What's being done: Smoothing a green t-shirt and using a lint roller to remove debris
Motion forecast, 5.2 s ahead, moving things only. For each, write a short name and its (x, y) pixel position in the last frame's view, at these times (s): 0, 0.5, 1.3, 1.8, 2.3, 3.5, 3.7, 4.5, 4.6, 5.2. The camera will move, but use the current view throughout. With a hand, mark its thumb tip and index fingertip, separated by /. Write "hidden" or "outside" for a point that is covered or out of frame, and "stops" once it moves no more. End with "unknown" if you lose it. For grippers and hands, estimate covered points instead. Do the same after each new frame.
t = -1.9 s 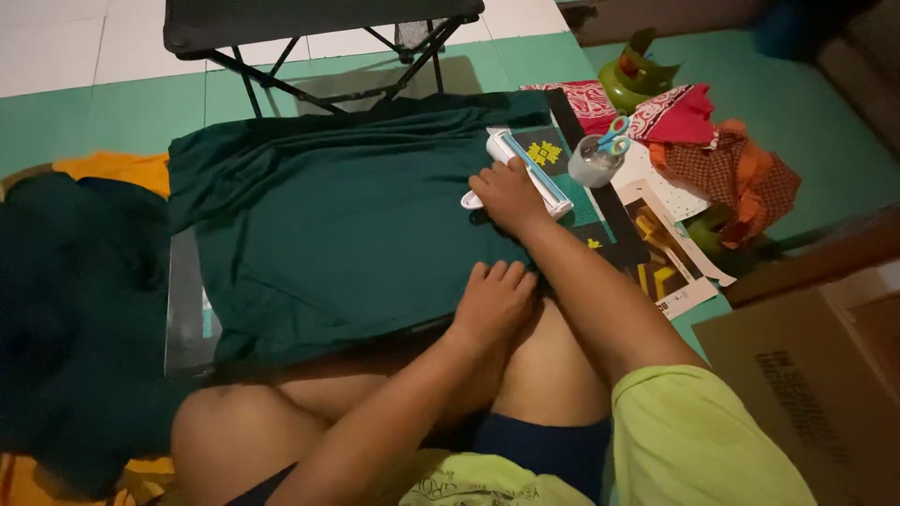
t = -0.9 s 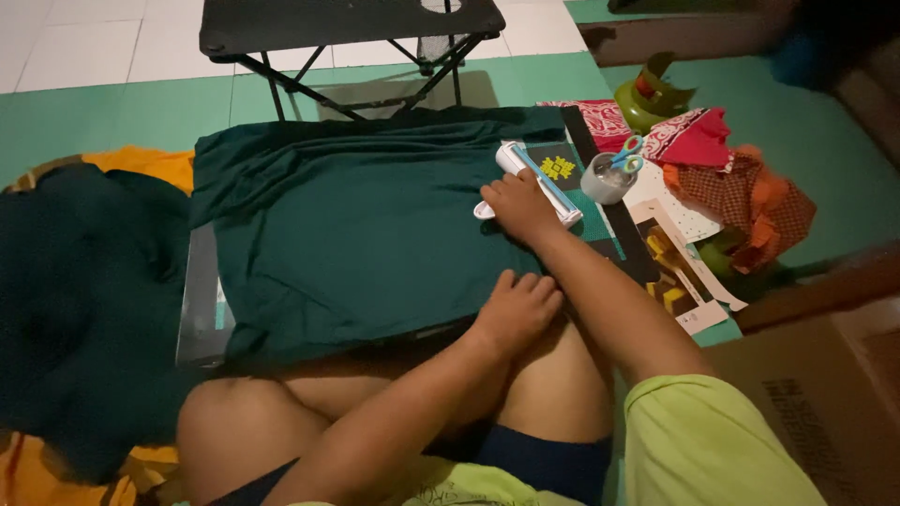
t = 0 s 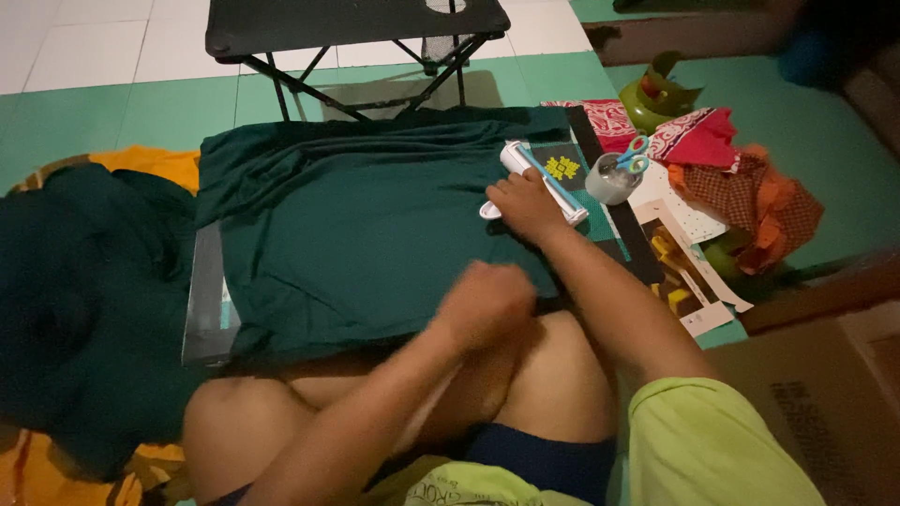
white lint roller: (541, 186) (421, 243) (467, 228) (526, 241) (440, 245) (514, 237) (524, 233) (552, 238) (555, 239) (497, 231)
left hand: (528, 290)/(521, 297) (368, 253)/(360, 230) (364, 259)/(357, 231) (362, 260)/(358, 232) (362, 260)/(358, 231) (312, 333)/(289, 296) (267, 337)/(251, 339) (280, 329)/(263, 322) (312, 309)/(295, 268) (245, 259)/(226, 234)
right hand: (499, 201)/(493, 196) (462, 183)/(457, 202) (526, 169)/(514, 193) (577, 179)/(560, 204) (488, 190)/(471, 212) (454, 249)/(463, 251) (462, 244)/(469, 243) (499, 244)/(493, 235) (499, 245)/(487, 231) (518, 176)/(511, 176)

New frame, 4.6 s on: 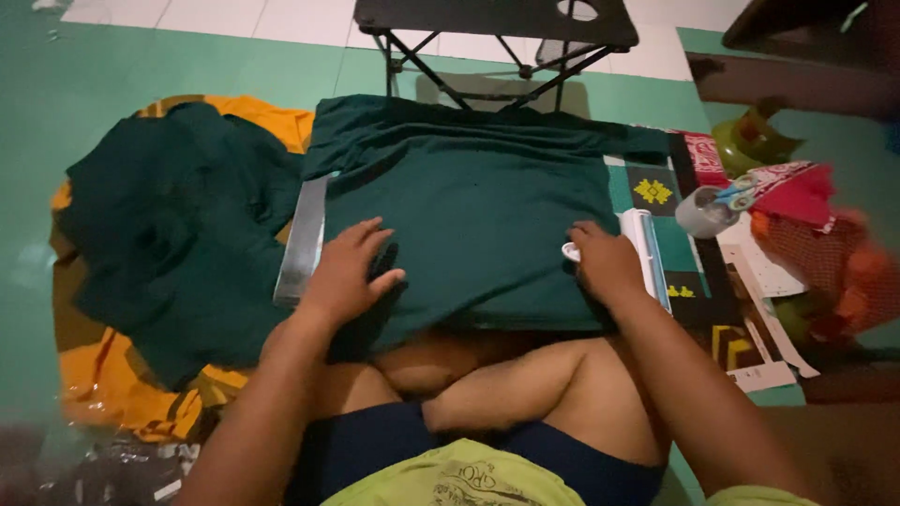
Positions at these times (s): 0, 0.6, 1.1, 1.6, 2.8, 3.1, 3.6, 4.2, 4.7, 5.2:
dark green t-shirt: (464, 222) (463, 216) (458, 219) (463, 218) (459, 229) (474, 227) (455, 202) (439, 185) (438, 220) (440, 230)
white lint roller: (640, 259) (596, 238) (586, 254) (616, 263) (593, 173) (636, 251) (620, 148) (614, 238) (667, 250) (653, 232)
left hand: (400, 275)/(392, 234) (344, 217)/(330, 190) (455, 280)/(441, 237) (447, 215)/(437, 189) (353, 191)/(333, 170) (477, 196)/(482, 175) (416, 162)/(392, 138) (383, 225)/(379, 202) (397, 305)/(395, 319) (369, 202)/(356, 172)
right hand: (580, 253)/(570, 238) (631, 189)/(624, 188) (630, 205)/(627, 207) (557, 264)/(550, 241) (537, 161)/(535, 165) (571, 240)/(570, 240) (558, 146)/(554, 148) (551, 269)/(549, 251) (611, 276)/(602, 259) (591, 221)/(581, 207)

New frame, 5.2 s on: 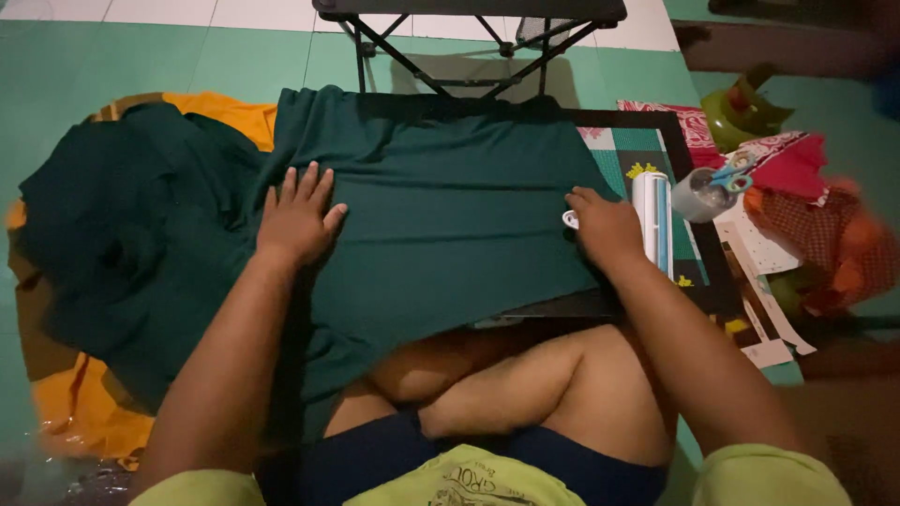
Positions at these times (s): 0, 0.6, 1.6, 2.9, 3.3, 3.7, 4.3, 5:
dark green t-shirt: (422, 232) (415, 231) (384, 233) (379, 223) (399, 230) (410, 234) (408, 236) (404, 229)
white lint roller: (645, 222) (672, 245) (585, 165) (539, 243) (605, 196) (581, 175) (607, 138) (429, 137)
left hand: (343, 207)/(328, 175) (331, 207)/(305, 189) (361, 325)/(344, 331) (443, 204)/(437, 170) (462, 246)/(450, 204) (395, 136)/(388, 121) (342, 160)/(315, 136) (351, 151)/(330, 123)
right hand: (580, 213)/(569, 198) (602, 254)/(600, 229) (523, 156)/(513, 153) (469, 252)/(464, 248) (553, 225)/(540, 218) (516, 175)/(509, 165) (557, 151)/(549, 128) (460, 90)/(458, 94)

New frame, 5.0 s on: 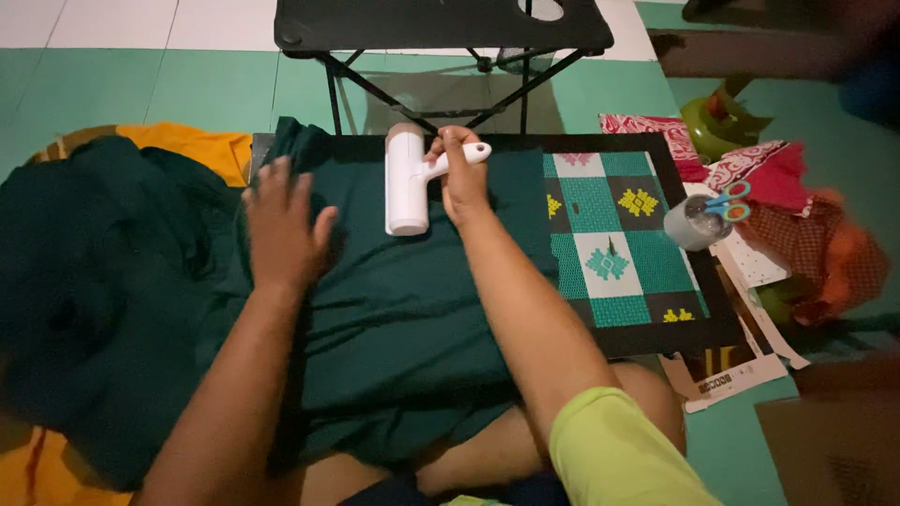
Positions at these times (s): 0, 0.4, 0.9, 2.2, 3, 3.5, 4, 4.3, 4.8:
white lint roller: (415, 179) (529, 180) (430, 208) (543, 241) (564, 248) (413, 281) (590, 286) (614, 263) (583, 250)
left hand: (332, 203)/(306, 172) (378, 216)/(356, 178) (371, 217)/(357, 181) (364, 211)/(359, 178) (404, 247)/(396, 212) (366, 266)/(362, 233) (372, 265)/(365, 235) (480, 318)/(481, 287) (512, 226)/(514, 200)
right hand: (446, 129)/(444, 132) (563, 135)/(569, 132) (461, 154)/(469, 163) (583, 192)/(585, 194) (616, 225)/(597, 232) (443, 263)/(436, 260) (633, 270)/(623, 267) (656, 233)/(649, 239) (656, 230)/(640, 237)

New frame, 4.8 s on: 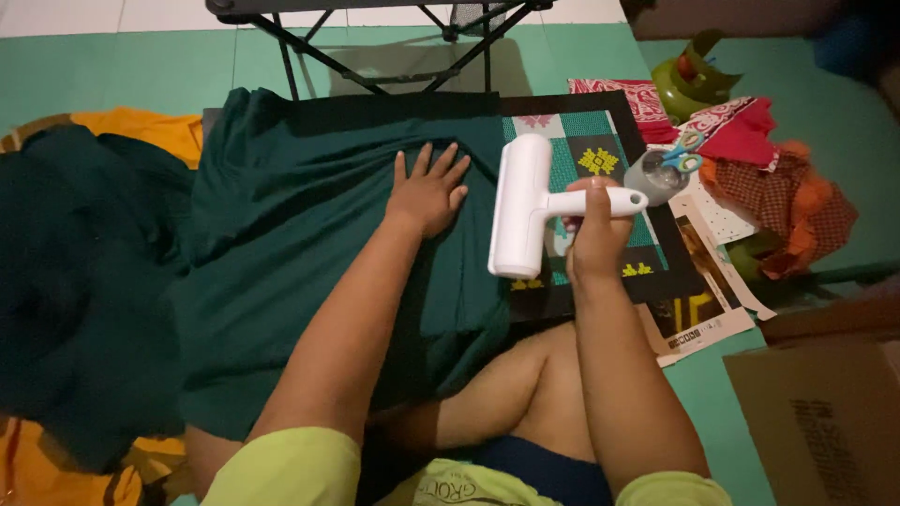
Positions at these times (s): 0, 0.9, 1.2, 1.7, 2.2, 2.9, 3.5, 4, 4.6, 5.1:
dark green t-shirt: (349, 253) (366, 245) (362, 250) (371, 249) (370, 253) (369, 255) (383, 241) (377, 235) stops
white lint roller: (529, 205) (497, 236) (409, 226) (536, 230) (368, 262) (636, 237) (575, 181) (549, 160) (438, 237) (446, 224)
left hand: (464, 188)/(466, 163) (370, 233)/(356, 191) (374, 261)/(356, 205) (355, 246)/(354, 205) (333, 229)/(338, 207) (331, 228)/(331, 204) (333, 195)/(321, 167) (332, 194)/(336, 181) (317, 228)/(322, 200) (315, 228)/(322, 198)
right hand: (596, 179)/(583, 189) (551, 198)/(528, 212) (458, 186)/(446, 196) (576, 201)/(579, 204) (401, 230)/(399, 231) (561, 240)/(557, 239) (514, 179)/(509, 184) (493, 163)/(482, 155) (478, 187)/(481, 185) (503, 165)/(506, 174)

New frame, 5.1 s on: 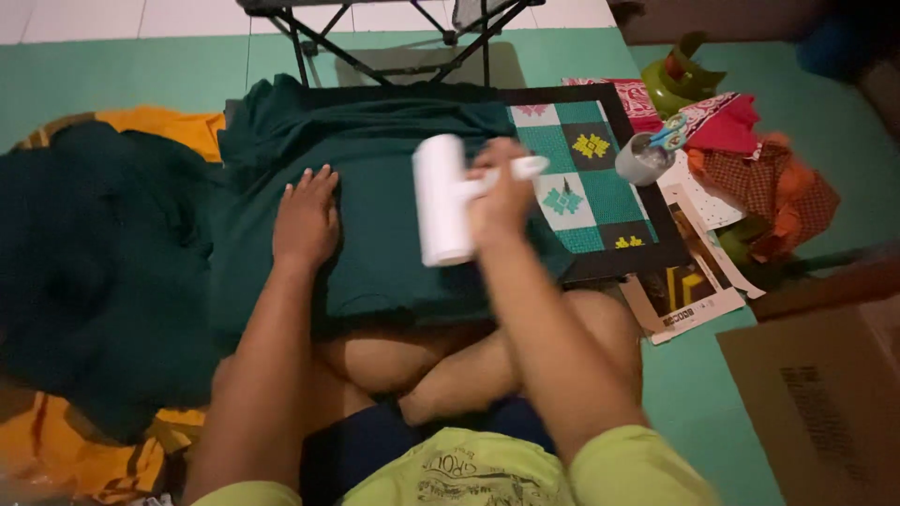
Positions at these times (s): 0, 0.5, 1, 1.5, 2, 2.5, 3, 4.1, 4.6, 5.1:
dark green t-shirt: (382, 211) (379, 213) (384, 217) (381, 213) (386, 214) (382, 214) (381, 215) (378, 218) (362, 216) (367, 226)
white lint roller: (450, 197) (506, 221) (407, 227) (527, 231) (399, 246) (542, 234) (569, 177) (588, 187) (631, 254) (614, 174)
left hand: (329, 205)/(335, 178) (328, 209)/(336, 181) (328, 207)/(337, 183) (328, 211)/(337, 183) (328, 209)/(337, 183) (328, 209)/(335, 183) (329, 209)/(335, 184) (295, 191)/(301, 175) (448, 224)/(441, 203) (448, 224)/(444, 199)
right hand: (501, 141)/(504, 149) (544, 173)/(547, 173) (450, 167)/(451, 174) (572, 183)/(571, 186) (439, 186)/(433, 195) (587, 185)/(587, 188) (541, 179)/(538, 181) (526, 190)/(529, 177) (561, 253)/(569, 233) (562, 172)/(570, 175)

